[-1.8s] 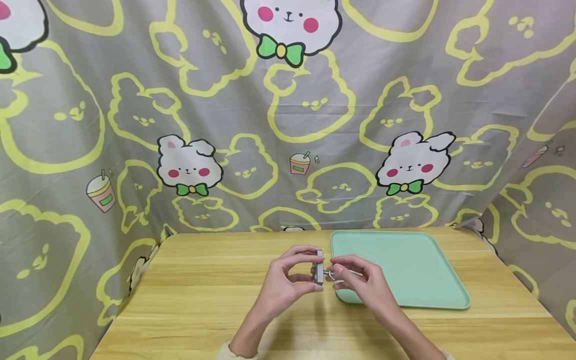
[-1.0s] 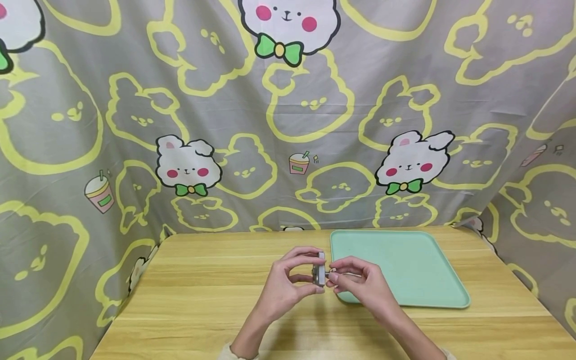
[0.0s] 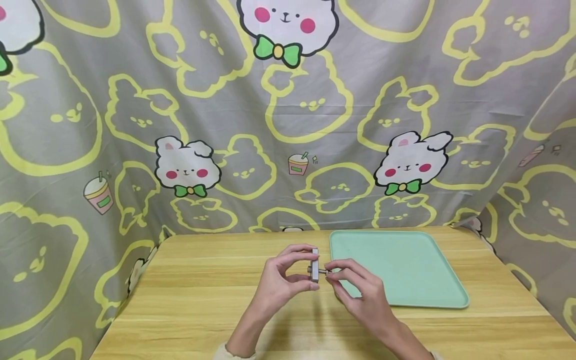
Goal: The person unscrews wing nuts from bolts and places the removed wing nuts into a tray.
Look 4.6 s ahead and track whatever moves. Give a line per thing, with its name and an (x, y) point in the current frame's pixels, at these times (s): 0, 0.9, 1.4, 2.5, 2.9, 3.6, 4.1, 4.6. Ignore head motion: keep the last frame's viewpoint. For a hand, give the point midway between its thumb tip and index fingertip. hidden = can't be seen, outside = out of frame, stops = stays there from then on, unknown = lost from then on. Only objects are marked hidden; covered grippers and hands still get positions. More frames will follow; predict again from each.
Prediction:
right hand: (328, 282) (332, 270) (332, 273) (330, 283) (330, 272) (330, 273) (331, 274) (328, 282)

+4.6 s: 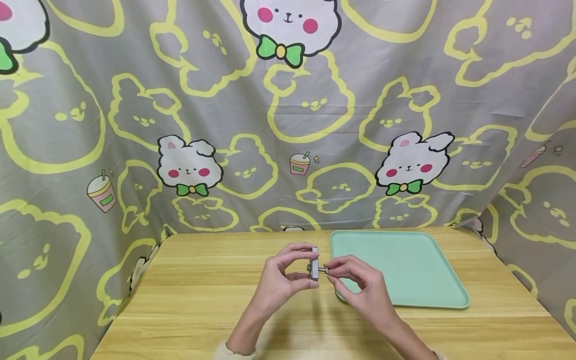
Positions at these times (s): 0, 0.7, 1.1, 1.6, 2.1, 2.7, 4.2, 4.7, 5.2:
right hand: (330, 281) (333, 266) (332, 271) (331, 275) (330, 283) (329, 277) (332, 279) (332, 285) (334, 271)

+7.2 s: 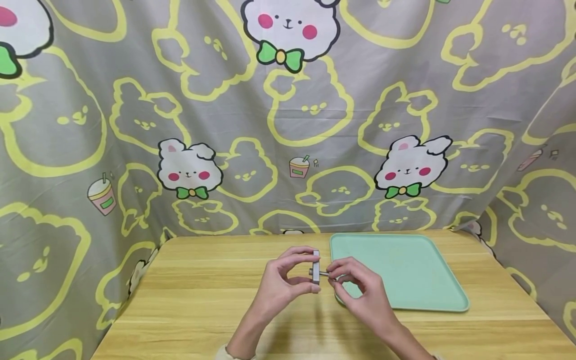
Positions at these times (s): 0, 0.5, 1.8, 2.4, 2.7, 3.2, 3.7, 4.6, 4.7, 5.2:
right hand: (331, 284) (330, 279) (332, 276) (330, 285) (330, 285) (336, 268) (332, 276) (336, 287) stops

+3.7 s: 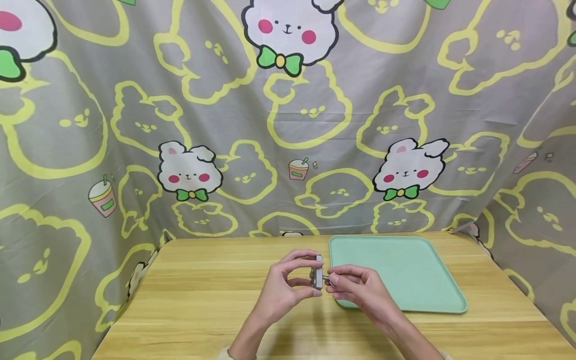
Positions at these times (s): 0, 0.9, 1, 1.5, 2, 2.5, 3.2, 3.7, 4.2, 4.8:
right hand: (331, 277) (335, 288) (335, 289) (337, 288) (340, 267) (335, 277) (336, 286) (336, 288) (340, 269) (337, 278)

